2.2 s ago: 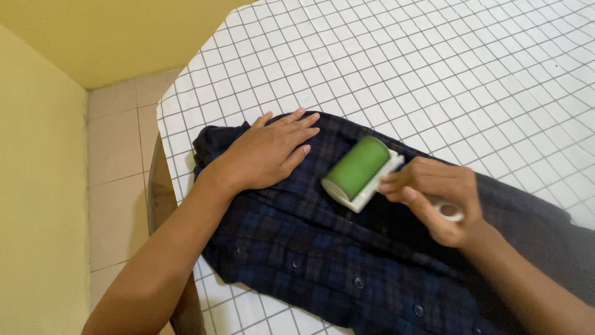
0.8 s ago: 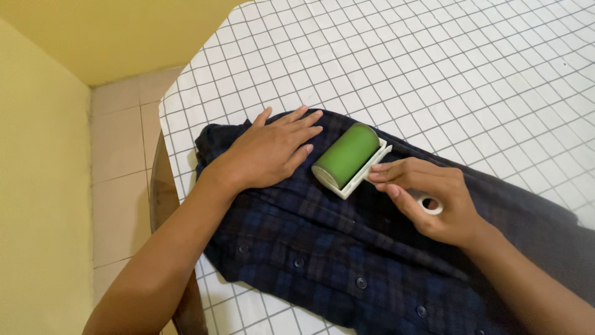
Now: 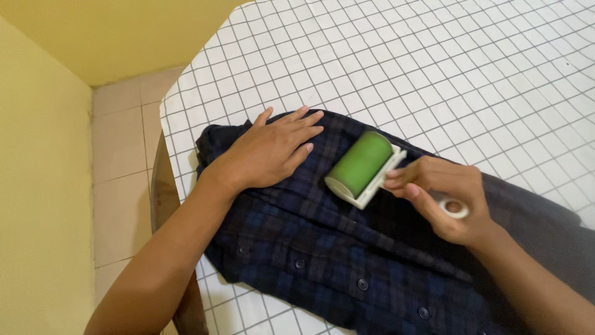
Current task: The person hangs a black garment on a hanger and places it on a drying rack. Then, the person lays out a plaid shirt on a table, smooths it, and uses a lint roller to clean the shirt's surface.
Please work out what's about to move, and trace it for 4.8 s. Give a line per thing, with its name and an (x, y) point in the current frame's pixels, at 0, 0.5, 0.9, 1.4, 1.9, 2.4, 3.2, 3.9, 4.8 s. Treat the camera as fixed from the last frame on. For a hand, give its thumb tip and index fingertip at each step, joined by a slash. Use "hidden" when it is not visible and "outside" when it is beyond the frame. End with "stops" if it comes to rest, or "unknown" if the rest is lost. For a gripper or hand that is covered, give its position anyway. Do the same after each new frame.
green lint roller with white handle: (367, 169) (392, 186) (365, 166) (372, 168) (406, 193) (400, 198) (403, 214) (412, 229) (424, 231)
left hand: (307, 150)/(317, 132) (307, 150)/(317, 132) (307, 149)/(318, 131) (313, 150)/(318, 128) (321, 160)/(322, 121) (305, 158)/(312, 126) (353, 169)/(368, 147) (354, 174)/(371, 146) (354, 169)/(371, 140)
right hand: (408, 185)/(401, 195) (436, 192)/(430, 209) (407, 186)/(398, 195) (416, 183)/(407, 192) (443, 195)/(445, 213) (450, 210)/(432, 211) (456, 223)/(444, 235) (463, 233)/(450, 249) (473, 232)/(469, 252)

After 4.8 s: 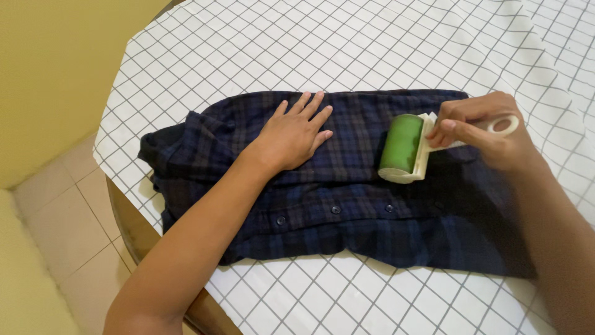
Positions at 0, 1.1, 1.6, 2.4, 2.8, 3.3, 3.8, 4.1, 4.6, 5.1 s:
green lint roller with white handle: (408, 147) (396, 140) (381, 140) (374, 135) (390, 137) (389, 138) (380, 138) (358, 137) (429, 141) (377, 140)
right hand: (441, 125)/(445, 142) (438, 122)/(430, 130) (424, 129)/(418, 139) (414, 128)/(411, 136) (431, 117)/(427, 126) (431, 119)/(427, 129) (418, 120)/(413, 128) (396, 131)/(390, 138) (461, 109)/(464, 126) (414, 125)/(411, 136)

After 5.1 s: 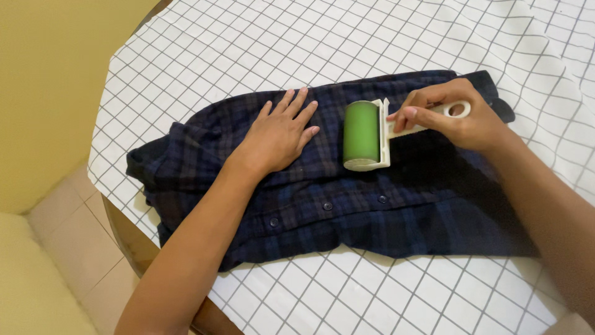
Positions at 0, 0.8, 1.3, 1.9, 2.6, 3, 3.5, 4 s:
green lint roller with white handle: (369, 133) (437, 129) (436, 131) (390, 140) (428, 129) (407, 130) (412, 130) (444, 124)
right hand: (407, 115)/(404, 126) (470, 89)/(469, 102) (473, 88)/(475, 102) (427, 105)/(425, 117) (461, 82)/(461, 101) (445, 91)/(443, 106) (446, 89)/(447, 107) (474, 80)/(473, 97)

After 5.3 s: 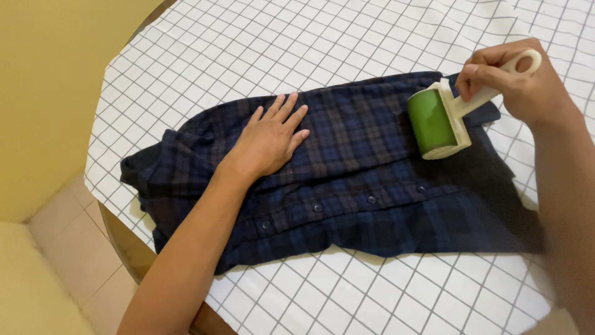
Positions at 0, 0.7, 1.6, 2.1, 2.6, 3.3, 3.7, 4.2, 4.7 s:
green lint roller with white handle: (439, 120) (437, 123) (453, 117) (383, 112) (396, 112) (399, 120) (371, 115) (401, 128) (434, 121)
left hand: (306, 133)/(303, 107) (305, 132)/(303, 106) (302, 133)/(306, 111) (323, 186)/(307, 118) (326, 170)/(308, 116) (323, 172)/(309, 119) (324, 171)/(311, 118) (322, 161)/(312, 116) (329, 163)/(329, 129)
right hand: (468, 73)/(469, 95) (469, 77)/(469, 95) (475, 69)/(479, 92) (415, 78)/(419, 89) (425, 80)/(428, 95) (424, 93)/(442, 115) (399, 110)/(408, 115) (417, 106)/(433, 119) (473, 117)/(466, 108)

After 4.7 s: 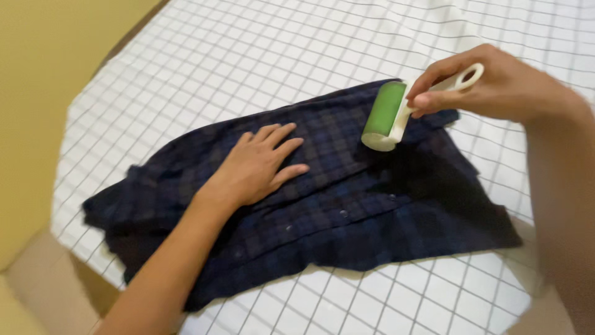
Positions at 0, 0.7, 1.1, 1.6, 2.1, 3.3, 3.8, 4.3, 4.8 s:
green lint roller with white handle: (390, 114) (479, 70) (470, 90) stops
dark blue plaid shirt: (311, 193) (311, 193) (311, 193) (294, 177) (279, 175) (277, 227) (294, 220) (285, 214) (287, 212)
left hand: (303, 170)/(297, 139) (356, 191)/(367, 139) (347, 200)/(353, 152) (273, 311)/(249, 296) (233, 283)/(211, 234) (158, 203)/(157, 194) (152, 105)/(138, 110) (194, 146)/(179, 140) (166, 178)/(157, 165)
right hand: (422, 105)/(415, 98) (478, 128)/(479, 101) (465, 160)/(466, 133) (442, 273)/(420, 244) (457, 178)/(446, 172) (400, 101)/(394, 97) (325, 30)/(330, 34) (334, 90)/(320, 70) (356, 52)/(354, 47)

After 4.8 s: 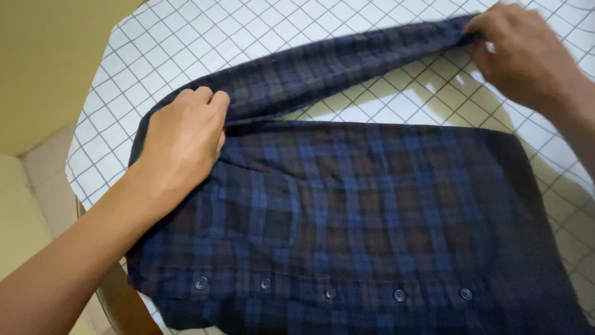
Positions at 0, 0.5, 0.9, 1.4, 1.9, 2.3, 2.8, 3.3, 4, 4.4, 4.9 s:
green lint roller with white handle: outside outside outside outside outside outside outside outside (483, 143) (485, 197) (490, 204)
dark blue plaid shirt: (335, 205) (336, 209) (337, 222) (329, 231) (334, 215) stops
left hand: (222, 129)/(217, 114) (193, 206)/(183, 197) (234, 267)/(217, 233) (351, 210)/(357, 160) (342, 214)/(335, 129) (334, 223)/(332, 125) (330, 211)/(353, 137) (358, 200)/(375, 140) (361, 231)/(366, 142) (354, 229)/(360, 138) (352, 227)/(357, 139)
right hand: (480, 41)/(479, 34) (528, 148)/(523, 127) (516, 233)/(493, 195) (465, 153)/(467, 130) (444, 197)/(434, 152) (444, 206)/(432, 153) (593, 196)/outside outside (496, 189)/(507, 190) (517, 214)/(503, 202) (534, 220)/(533, 209)

